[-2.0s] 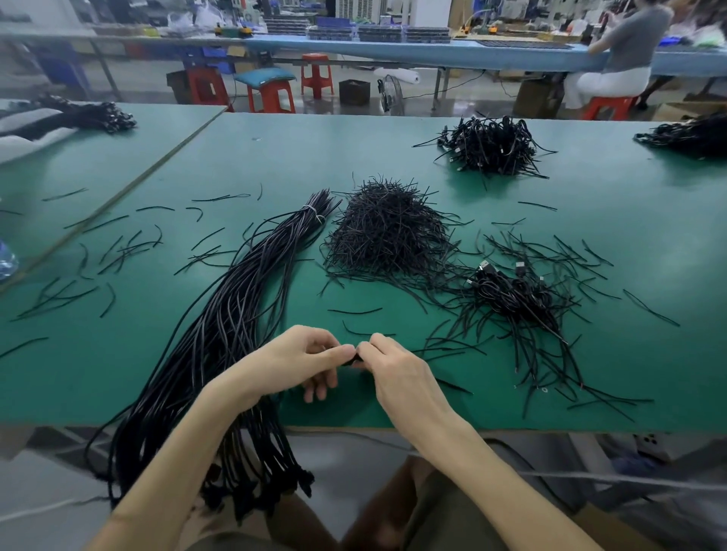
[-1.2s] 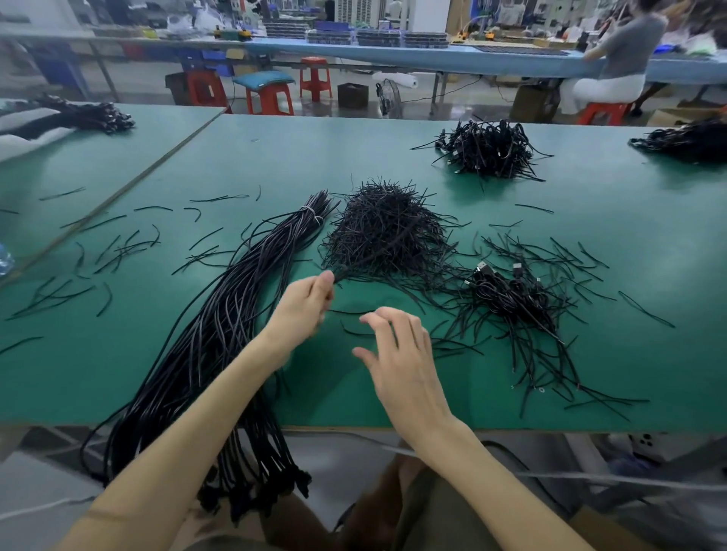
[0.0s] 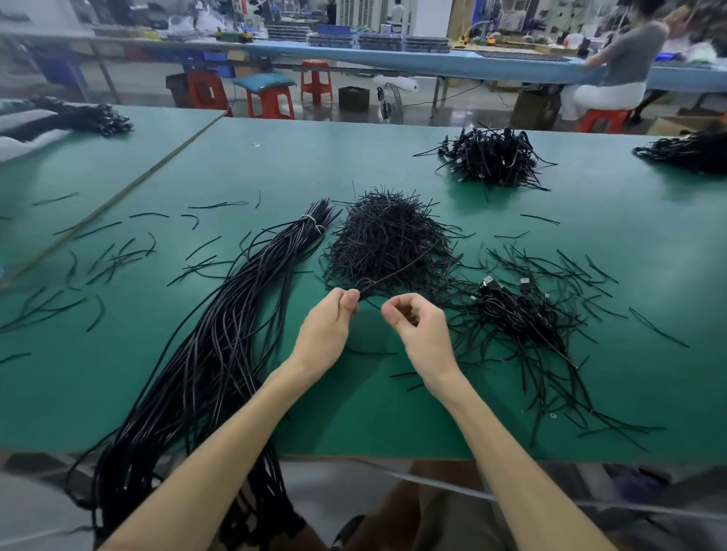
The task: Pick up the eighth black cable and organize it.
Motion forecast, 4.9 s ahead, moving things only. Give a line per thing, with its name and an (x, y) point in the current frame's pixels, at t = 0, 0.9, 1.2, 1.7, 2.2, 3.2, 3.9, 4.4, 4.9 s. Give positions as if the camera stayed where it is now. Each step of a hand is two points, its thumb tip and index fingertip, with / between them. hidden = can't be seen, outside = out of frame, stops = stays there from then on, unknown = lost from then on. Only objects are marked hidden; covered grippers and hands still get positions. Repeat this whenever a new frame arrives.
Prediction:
black USB cable: (358, 292) (373, 318) (369, 315) (367, 320) (367, 312) (365, 327) (367, 329) (379, 325) (397, 295)
black twist tie: (383, 309) (369, 328) (361, 325) (363, 326) (369, 316) hidden hidden hidden hidden
left hand: (352, 288)/(353, 316) (363, 309)/(348, 338) (359, 306)/(369, 329) (358, 300)/(347, 338) (355, 289)/(356, 329) (373, 311)/(378, 317) (361, 305)/(354, 311) (372, 330)/(385, 301) (402, 299)/(394, 292)
right hand: (384, 306)/(384, 309) (351, 337)/(355, 290) (354, 332)/(358, 301) (364, 327)/(365, 333) (377, 313)/(374, 318) (372, 331)/(362, 334) (379, 324)/(377, 331) (388, 317)/(392, 329) (396, 312)/(391, 317)

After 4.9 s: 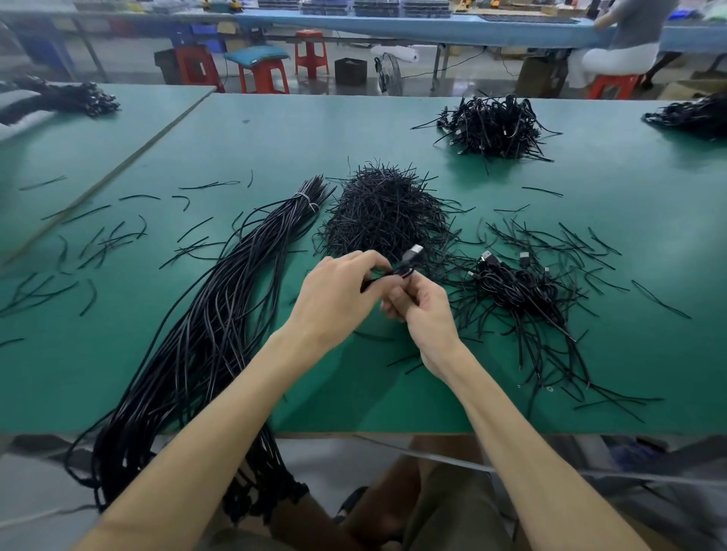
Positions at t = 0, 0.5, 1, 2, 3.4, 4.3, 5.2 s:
black USB cable: (392, 272) (389, 283) (395, 272) (385, 296) (396, 274) (391, 268) (391, 313)
left hand: (397, 275)/(388, 268) (375, 290)/(395, 262) (398, 271)/(365, 291) (381, 261)/(376, 293) (398, 267)/(389, 278) (384, 273)/(378, 269) (286, 285)/(278, 273)
right hand: (392, 289)/(386, 294) (399, 287)/(397, 297) (394, 287)/(393, 297) (397, 288)/(396, 298) (388, 290)/(380, 286) (401, 267)/(389, 289) (391, 317)/(392, 303)

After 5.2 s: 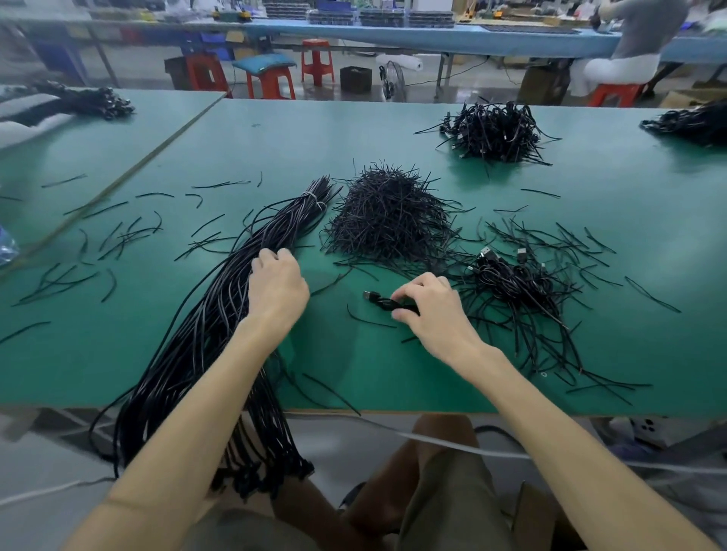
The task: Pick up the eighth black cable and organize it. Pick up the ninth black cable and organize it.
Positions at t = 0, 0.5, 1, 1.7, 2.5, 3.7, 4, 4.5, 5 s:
black USB cable: (394, 303) (459, 243) (483, 256) hidden hidden hidden hidden hidden hidden
black USB cable: hidden (291, 260) (307, 253) (304, 290) (270, 269) (436, 260) (433, 273) (429, 291) (383, 262)
left hand: (294, 276)/(287, 265) (293, 266)/(279, 270) (311, 257)/(310, 262) (259, 280)/(270, 246) (239, 278)/(238, 233) (258, 264)/(234, 238) (269, 257)/(265, 255) (333, 328)/(333, 334) (295, 236)/(318, 233)
right hand: (394, 307)/(395, 294) (458, 250)/(462, 234) (476, 262)/(492, 238) (309, 290)/(315, 276) (265, 266)/(275, 275) (440, 221)/(437, 230) (430, 245)/(432, 244) (330, 326)/(336, 309) (392, 264)/(384, 291)

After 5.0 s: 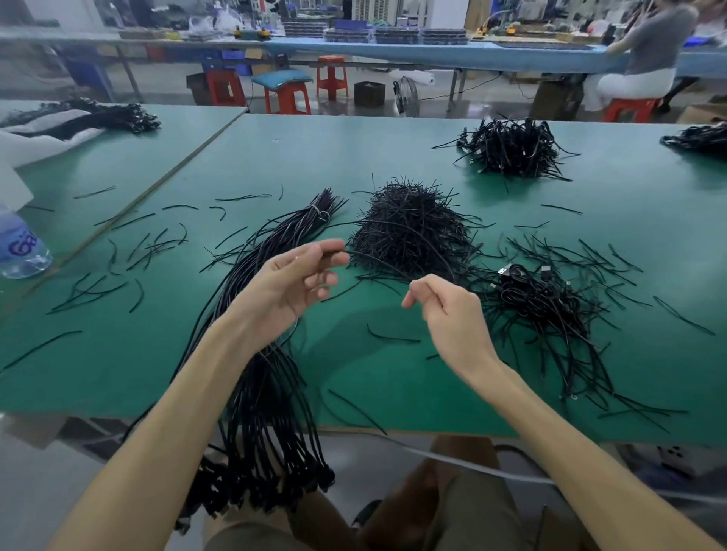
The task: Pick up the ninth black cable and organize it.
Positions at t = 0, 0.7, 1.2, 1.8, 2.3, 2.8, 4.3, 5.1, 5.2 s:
black USB cable: (409, 278) (405, 308) (366, 291) (385, 294) (352, 284) (399, 286) (366, 293) (381, 325) (382, 316)
left hand: (323, 252)/(344, 249) (387, 323)/(391, 347) (350, 260)/(382, 255) (387, 296)/(398, 309) (333, 252)/(355, 275) (399, 290)/(411, 323) (361, 289)/(380, 304) (380, 310)/(364, 341) (375, 303)/(362, 332)
right hand: (418, 281)/(409, 308) (406, 285)/(445, 316) (383, 289)/(405, 334) (404, 259)/(404, 310) (387, 300)/(427, 333) (417, 247)/(427, 301) (368, 316)/(368, 312) (394, 323)/(380, 329) (386, 319)/(378, 313)

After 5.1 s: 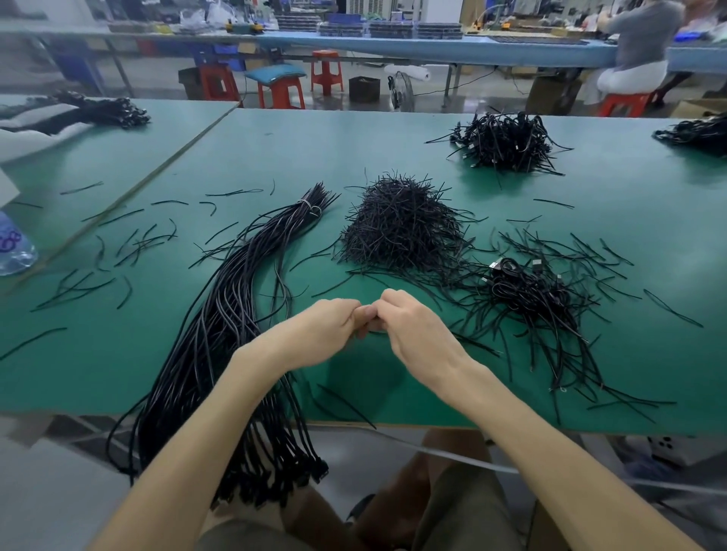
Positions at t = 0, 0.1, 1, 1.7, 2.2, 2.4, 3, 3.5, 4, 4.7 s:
black USB cable: (373, 319) (374, 309) (341, 274) (341, 276) (345, 281) (355, 283) (363, 299) (357, 301) (356, 302) (362, 293)
black twist tie: hidden hidden (399, 256) (370, 278) (361, 300) (363, 304) (355, 305) (349, 306) (354, 307) (358, 298)
left hand: (372, 304)/(356, 335) (367, 296)/(353, 326) (330, 272)/(338, 299) (331, 272)/(339, 299) (336, 277)/(342, 305) (346, 279)/(349, 309) (355, 290)/(353, 323) (350, 291)/(370, 306) (353, 290)/(353, 319) (353, 283)/(355, 316)
right hand: (385, 317)/(371, 323) (377, 313)/(370, 307) (403, 250)/(403, 255) (371, 278)/(382, 277) (363, 298)/(372, 302) (364, 301)/(374, 305) (348, 306)/(355, 282) (341, 308)/(349, 299) (357, 312)/(366, 320) (365, 301)/(365, 327)

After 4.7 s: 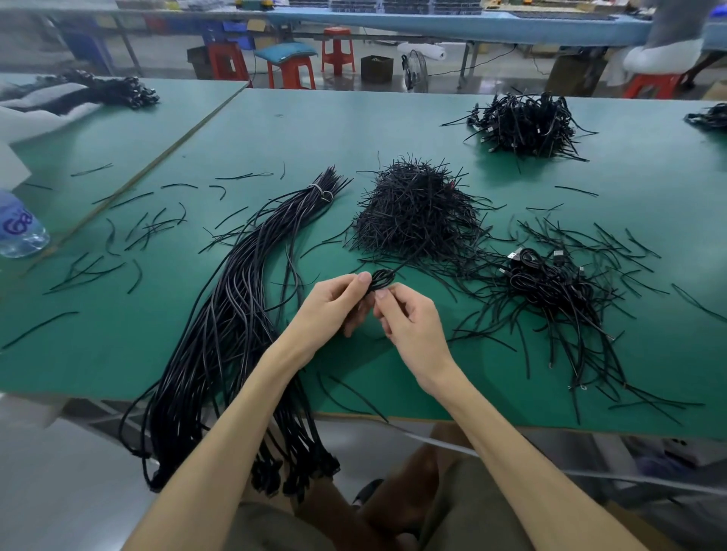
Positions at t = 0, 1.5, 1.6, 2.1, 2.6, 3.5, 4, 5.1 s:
black USB cable: (376, 282) (364, 294) (363, 304) (361, 300) (366, 294) (375, 290) (369, 287) (359, 298)
left hand: (367, 272)/(369, 306) (367, 306)/(369, 292) (361, 307)/(364, 304) (350, 291)/(366, 294) (361, 297)/(374, 278) (374, 303)/(373, 274) (369, 307)/(375, 285) (350, 285)/(364, 280)

